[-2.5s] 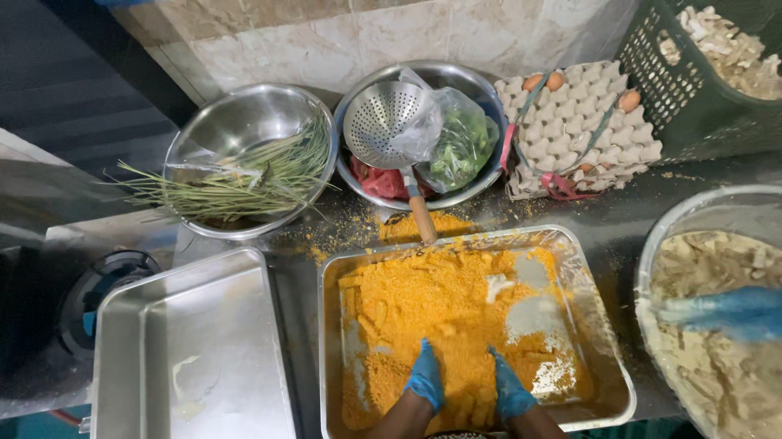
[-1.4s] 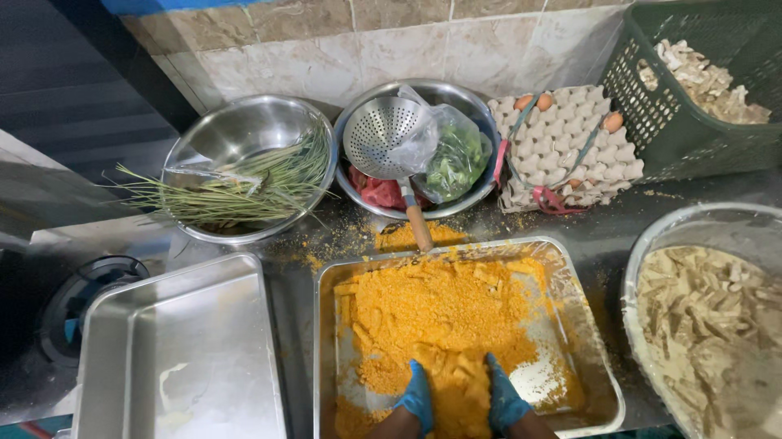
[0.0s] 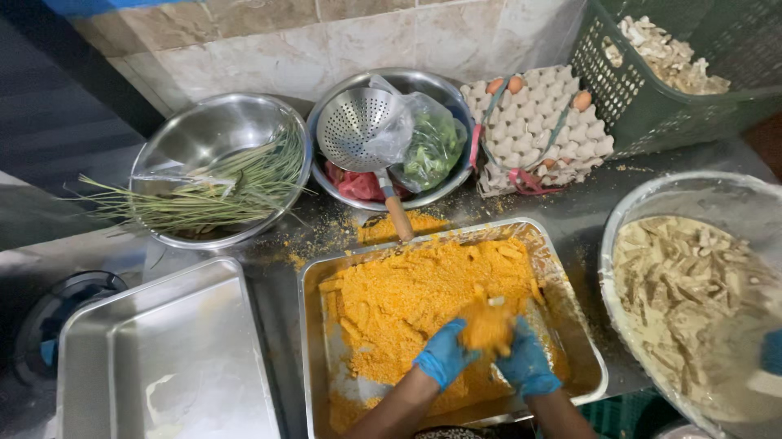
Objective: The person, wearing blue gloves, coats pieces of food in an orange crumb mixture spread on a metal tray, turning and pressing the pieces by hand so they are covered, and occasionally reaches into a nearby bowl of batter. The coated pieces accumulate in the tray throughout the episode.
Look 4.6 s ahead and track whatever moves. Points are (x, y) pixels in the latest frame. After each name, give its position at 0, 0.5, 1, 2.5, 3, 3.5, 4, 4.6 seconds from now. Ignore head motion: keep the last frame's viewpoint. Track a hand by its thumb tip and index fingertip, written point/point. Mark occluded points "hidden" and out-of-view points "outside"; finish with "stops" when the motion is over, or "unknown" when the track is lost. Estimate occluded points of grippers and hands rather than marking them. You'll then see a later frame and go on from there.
left hand: (460, 316)/(474, 309) (355, 359)/(353, 359) (437, 350)/(459, 350) (403, 326)/(425, 333) (340, 326)/(325, 321) (337, 284)/(337, 284) (400, 328)/(429, 330) (362, 349)/(369, 355)
right hand: (522, 310)/(496, 304) (468, 329)/(460, 336) (448, 338)/(429, 343) (499, 334)/(482, 324) (518, 336)/(511, 336) (505, 332)/(497, 335) (457, 329)/(428, 329) (508, 345)/(503, 340)

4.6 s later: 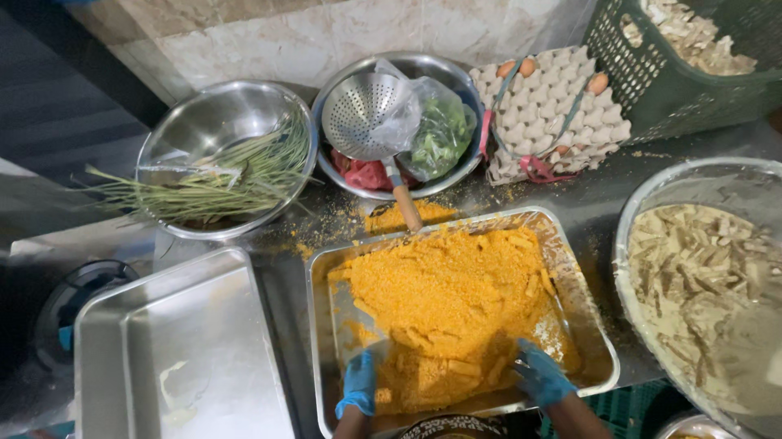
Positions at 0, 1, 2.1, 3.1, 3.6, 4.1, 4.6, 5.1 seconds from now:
left hand: (370, 338)/(377, 343) (411, 306)/(430, 308) (441, 291)/(475, 294) (404, 315)/(417, 316) (470, 286)/(499, 284) (381, 316)/(392, 318) (405, 287)/(419, 287) (442, 318)/(459, 316)
right hand: (517, 335)/(512, 329) (541, 339)/(522, 330) (484, 302)/(452, 308) (521, 309)/(512, 318) (512, 283)/(479, 285) (533, 321)/(525, 324) (489, 290)/(468, 293) (456, 308)/(436, 315)

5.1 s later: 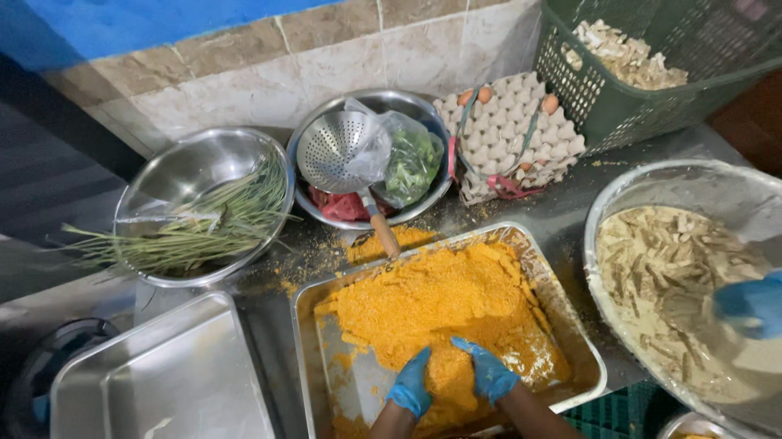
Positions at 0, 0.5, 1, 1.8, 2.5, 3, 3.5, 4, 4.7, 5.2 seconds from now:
orange breadcrumbs with coated food strips: (440, 322) (436, 327) (438, 328) (433, 327) (433, 326) (434, 330) (433, 335) (430, 335) (435, 325) (439, 325)
left hand: (432, 341)/(448, 337) (375, 327)/(380, 322) (410, 367)/(430, 371) (384, 363)/(380, 352) (367, 377)/(366, 380) (358, 371)/(346, 363) (334, 336)/(341, 331) (351, 325)/(367, 330) (402, 312)/(435, 312) (393, 333)/(386, 337)
right hand: (443, 330)/(424, 339) (517, 325)/(509, 316) (462, 343)/(454, 359) (496, 370)/(493, 355) (489, 376)/(494, 364) (488, 373)/(490, 341) (534, 296)/(540, 297) (487, 271)/(493, 268) (470, 332)/(447, 331) (509, 344)/(496, 344)

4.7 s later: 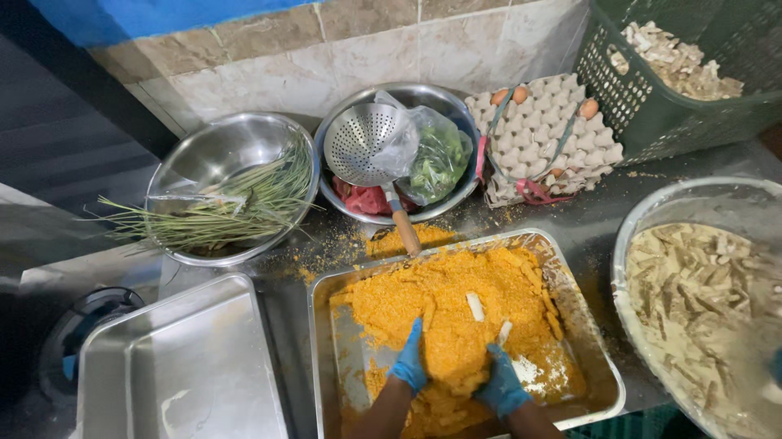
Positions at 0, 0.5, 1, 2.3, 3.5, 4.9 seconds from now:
left hand: (418, 310)/(451, 314) (407, 330)/(399, 333) (439, 333)/(471, 336) (432, 325)/(454, 324) (438, 338)/(468, 340) (439, 302)/(455, 303)
right hand: (486, 337)/(461, 333) (525, 353)/(510, 351) (488, 343)/(469, 335) (492, 313)/(465, 314) (498, 345)/(462, 343) (544, 330)/(529, 325)

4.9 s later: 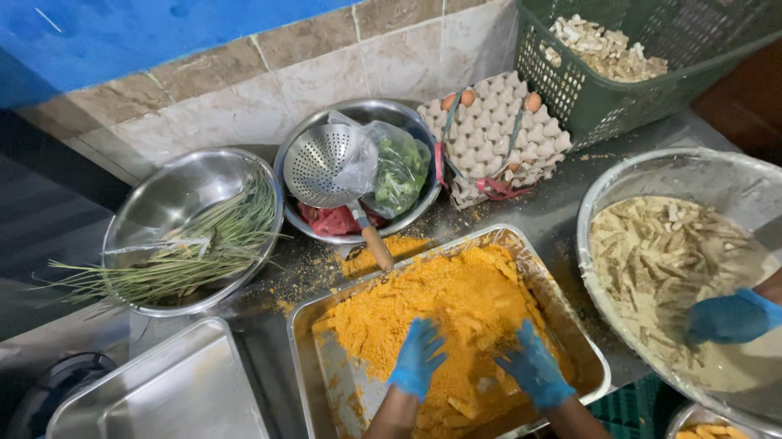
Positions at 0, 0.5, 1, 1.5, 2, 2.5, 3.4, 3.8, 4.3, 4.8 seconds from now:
orange breadcrumbs with coated food strips: (445, 332) (441, 331) (442, 331) (441, 333) (436, 331) (437, 325) (437, 353) (428, 353) stops
left hand: (418, 311)/(435, 309) (417, 368)/(434, 368) (374, 338)/(391, 335) (373, 377)/(373, 383) (402, 375)/(412, 381) (318, 321)/(310, 315) (338, 340)/(339, 353) (362, 354)/(389, 351) (346, 379)/(361, 393) (354, 400)/(353, 407)
right hand: (523, 321)/(509, 317) (452, 359)/(429, 374) (550, 321)/(534, 311) (526, 338)/(543, 333) (486, 351)/(497, 361) (473, 238)/(480, 234) (478, 272)/(486, 261) (462, 311)/(453, 317) (491, 317)/(502, 319) (517, 327)/(529, 315)

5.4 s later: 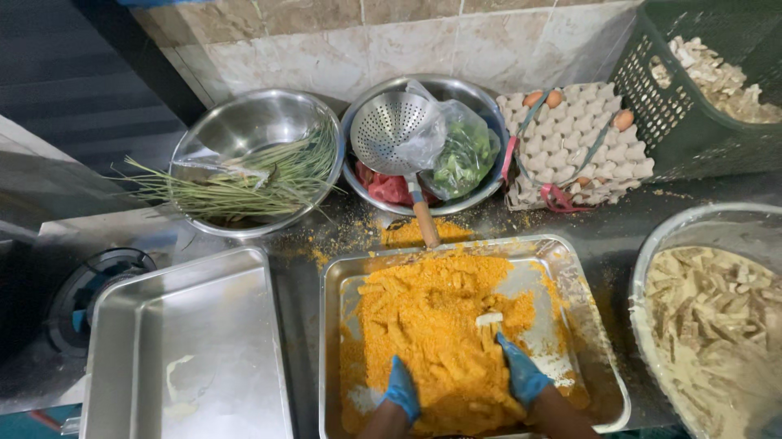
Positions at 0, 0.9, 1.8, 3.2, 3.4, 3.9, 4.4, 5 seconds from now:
orange breadcrumbs with coated food strips: (445, 341) (446, 335) (447, 332) (443, 343) (439, 345) (442, 324) (443, 334) (446, 328)
left hand: (400, 346)/(437, 339) (430, 357)/(463, 361) (362, 284)/(367, 283) (396, 303)/(397, 312) (361, 321)/(371, 337) (403, 321)/(436, 307) (360, 356)/(355, 361) (428, 329)/(468, 323)
right hand: (493, 327)/(471, 334) (488, 343)/(469, 350) (522, 282)/(509, 282) (489, 294)/(476, 297) (521, 307)/(509, 315) (487, 298)/(457, 294) (526, 337)/(525, 346) (472, 333)/(454, 326)

